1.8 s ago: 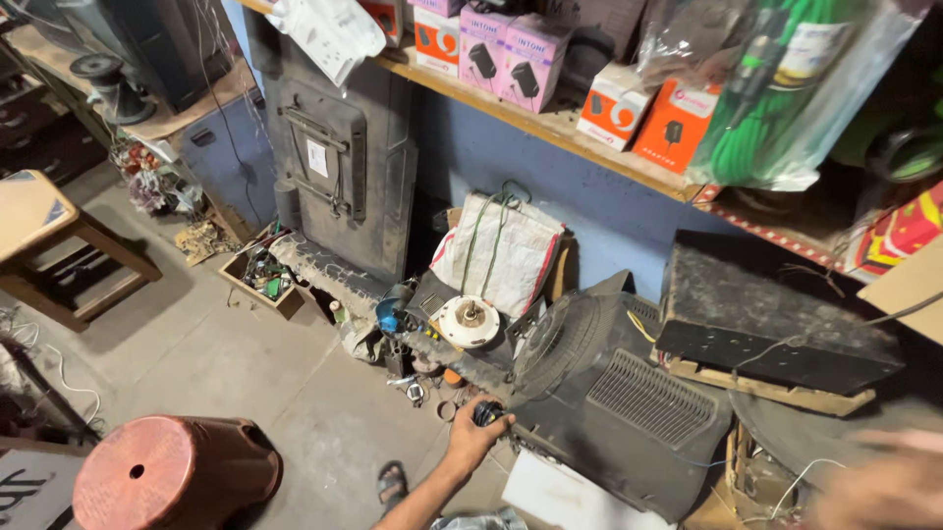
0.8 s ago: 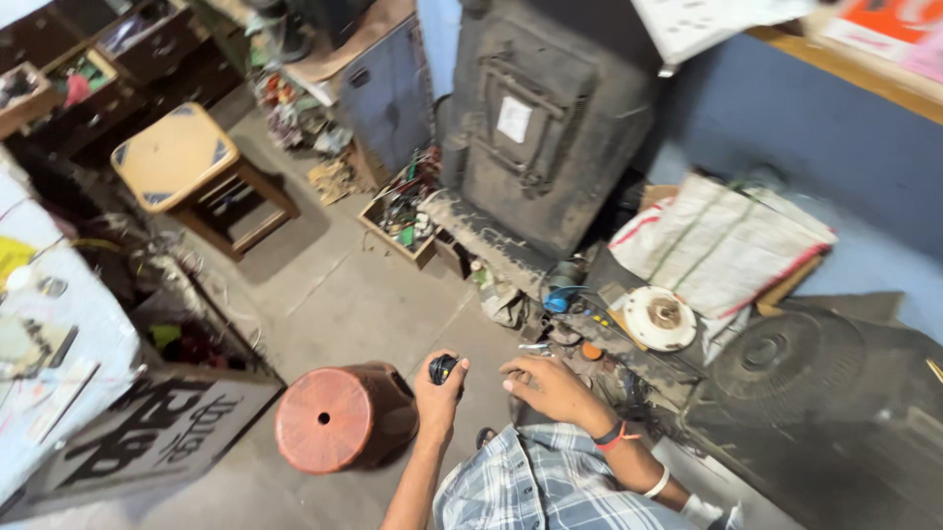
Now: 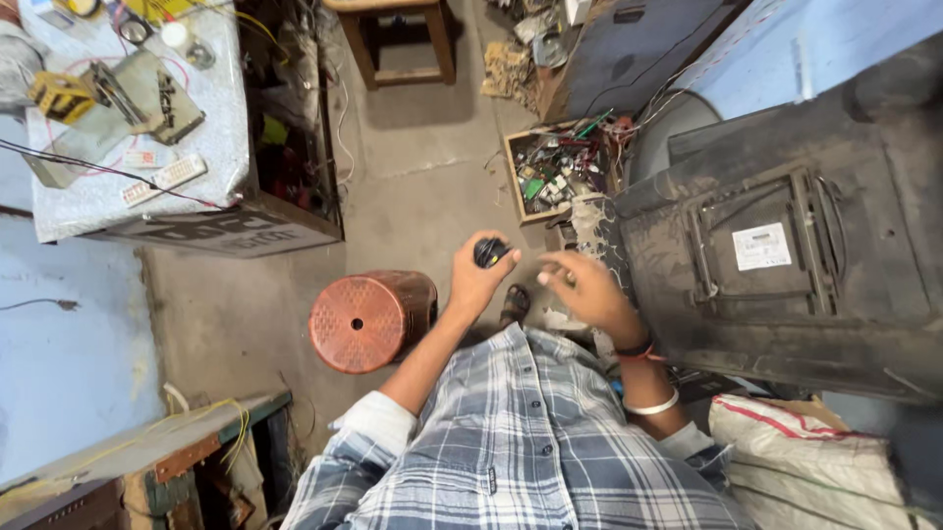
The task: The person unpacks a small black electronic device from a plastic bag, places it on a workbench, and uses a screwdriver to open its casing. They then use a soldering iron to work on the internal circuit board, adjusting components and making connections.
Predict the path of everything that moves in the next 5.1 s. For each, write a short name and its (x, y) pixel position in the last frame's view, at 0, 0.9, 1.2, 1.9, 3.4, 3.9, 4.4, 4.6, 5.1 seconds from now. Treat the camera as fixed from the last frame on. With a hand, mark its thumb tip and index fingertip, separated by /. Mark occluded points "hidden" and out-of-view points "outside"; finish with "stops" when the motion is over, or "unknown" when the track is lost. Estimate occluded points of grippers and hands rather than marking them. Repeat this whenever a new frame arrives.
black power adapter with coiled cable: (491, 252) outside outside outside outside outside outside outside outside
left hand: (516, 256)/(504, 249) (375, 21)/outside outside outside outside unknown
right hand: (542, 280)/(541, 262) (363, 11)/outside outside outside outside outside outside outside outside

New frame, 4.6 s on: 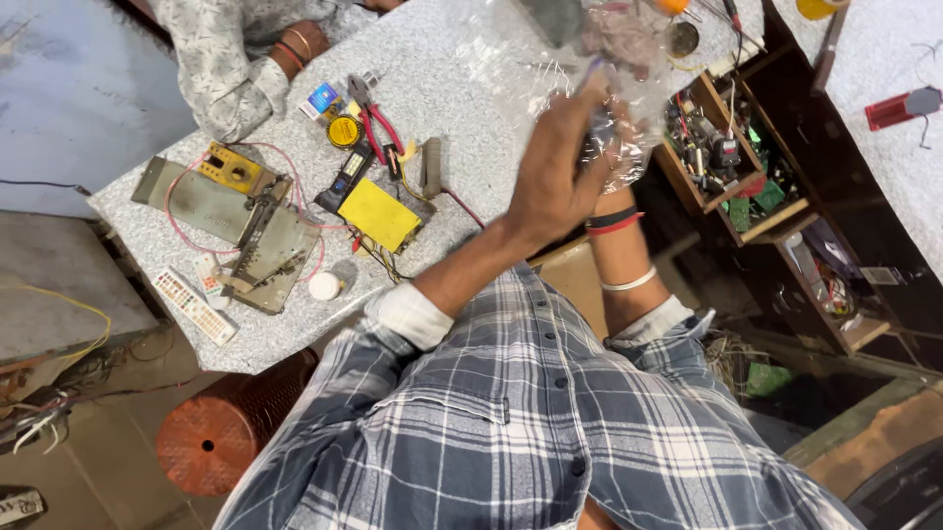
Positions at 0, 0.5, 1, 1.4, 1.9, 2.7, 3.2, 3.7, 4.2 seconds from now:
black power adapter with coiled cable: (604, 135) (512, 181) (526, 97) (582, 112) (580, 156) (568, 116) (546, 137) (555, 139) (639, 234)
clear plastic bag: (575, 88) (515, 134) (584, 147) (572, 177) (576, 196) (607, 179) (574, 209) (560, 224) (646, 270)
left hand: (623, 156)/(610, 89) (590, 215)/(613, 196) (595, 257)/(618, 239) (549, 197)/(531, 129) (531, 88)/(554, 91) (577, 155)/(585, 139) (532, 122)/(561, 139) (572, 158)/(583, 151) (647, 263)/(676, 207)
right hand: (635, 88)/(585, 69) (538, 125)/(513, 129) (519, 101)/(542, 70) (616, 108)/(571, 93) (597, 146)/(590, 126) (571, 121)/(597, 101) (529, 168)/(543, 145) (622, 290)/(633, 276) (673, 284)/(675, 262)

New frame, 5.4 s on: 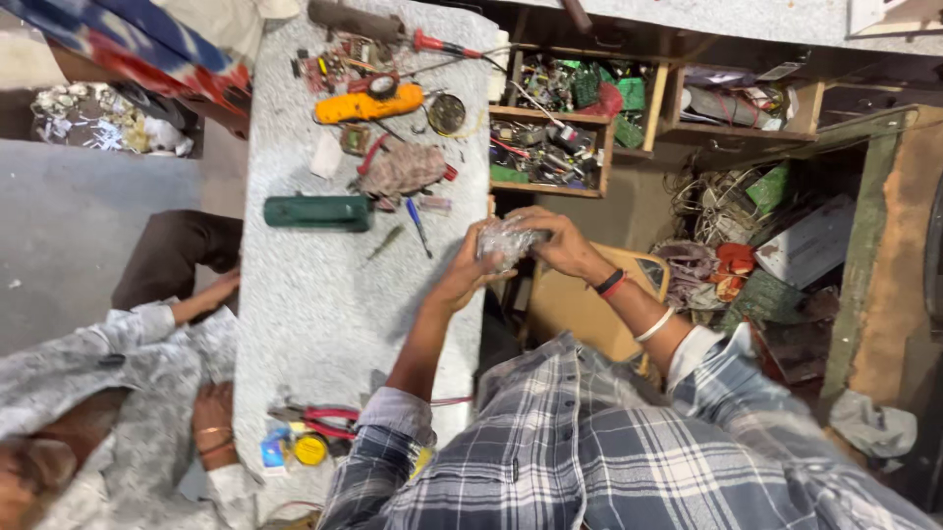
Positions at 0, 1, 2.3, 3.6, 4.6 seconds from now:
black power adapter with coiled cable: (508, 240) (314, 84) (237, 37) hidden hidden
clear plastic bag: (508, 241) (297, 87) (264, 67) stops
wooden stool with tan square seat: (592, 302) hidden hidden hidden (534, 285)
left hand: (508, 259)/(498, 226) (389, 322)/(377, 318) (476, 262)/(380, 263) (477, 263)/(385, 263) (476, 274)/(396, 276)
right hand: (527, 251)/(506, 231) (271, 83)/(267, 59) (596, 96)/(585, 120) (519, 254)/(507, 238) (481, 272)/(475, 262)

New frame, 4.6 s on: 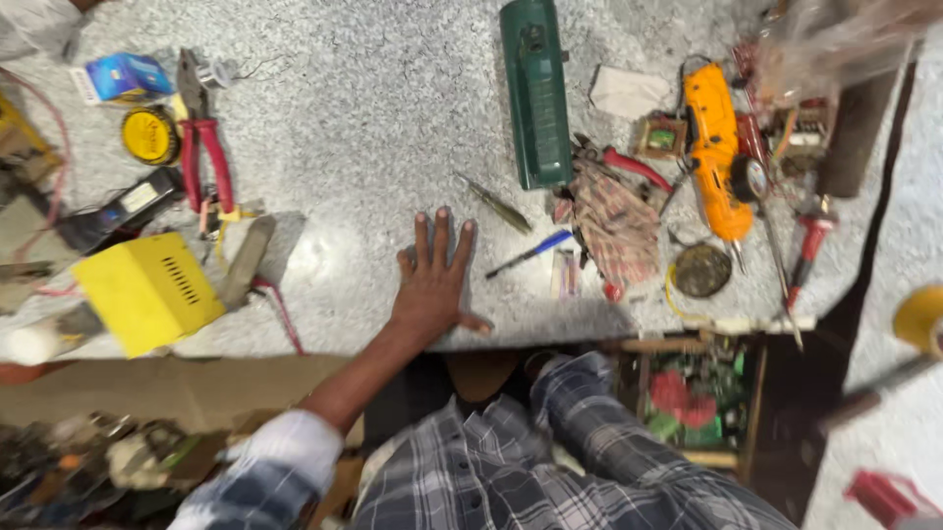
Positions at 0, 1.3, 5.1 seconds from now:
wooden stool with tan square seat: (479, 375) (433, 369) (433, 369)
left hand: (488, 333)/(467, 222) (463, 341)/(380, 288) (428, 263)/(382, 225)
right hand: (485, 307)/(495, 290) (512, 337)/(529, 340) (676, 458)/(697, 458)

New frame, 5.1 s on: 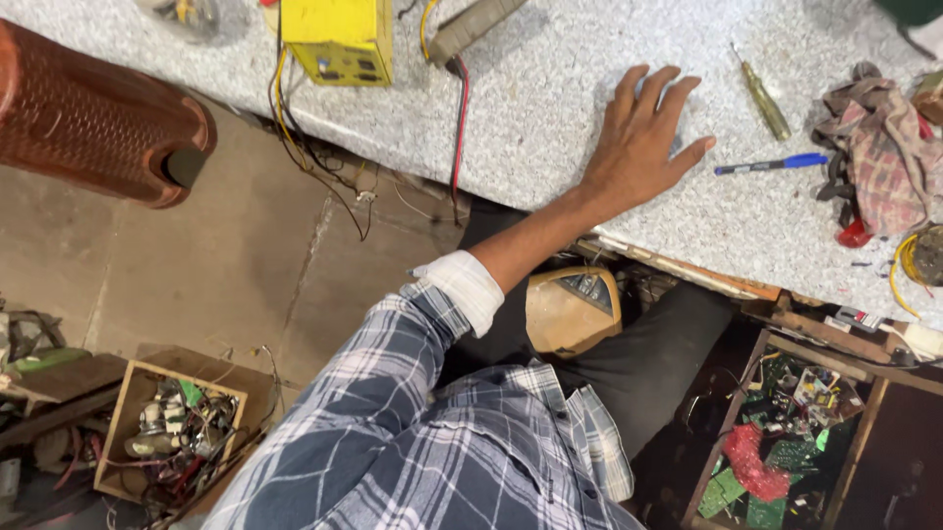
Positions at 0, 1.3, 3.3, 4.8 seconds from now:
left hand: (707, 144)/(690, 79) (659, 152)/(656, 116) unknown
right hand: (844, 492)/(871, 498) (686, 200)/(694, 193) (720, 179)/(708, 172) (739, 199)/(715, 163)

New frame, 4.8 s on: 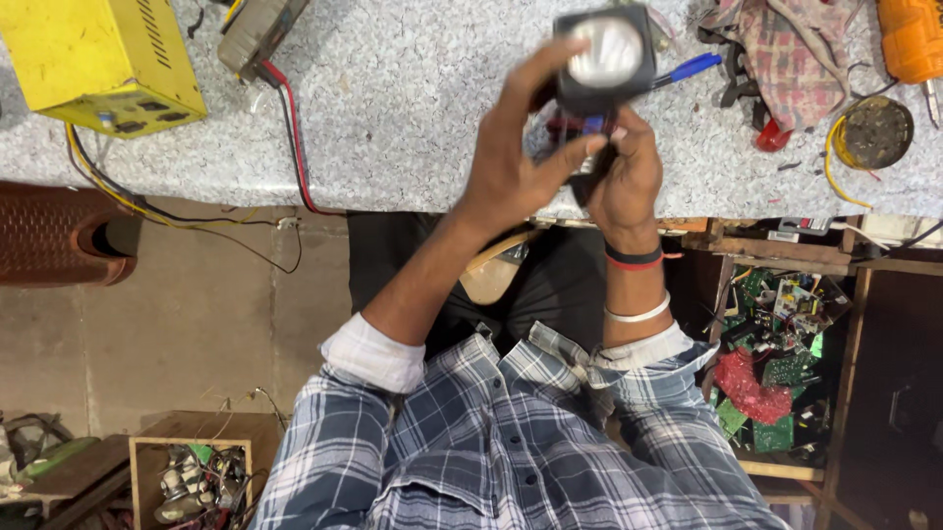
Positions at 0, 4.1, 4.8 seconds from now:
left hand: (600, 149)/(568, 58) outside (512, 93)/(524, 71)
right hand: (628, 121)/(594, 85) (605, 105)/(582, 86) (592, 108)/(597, 89)

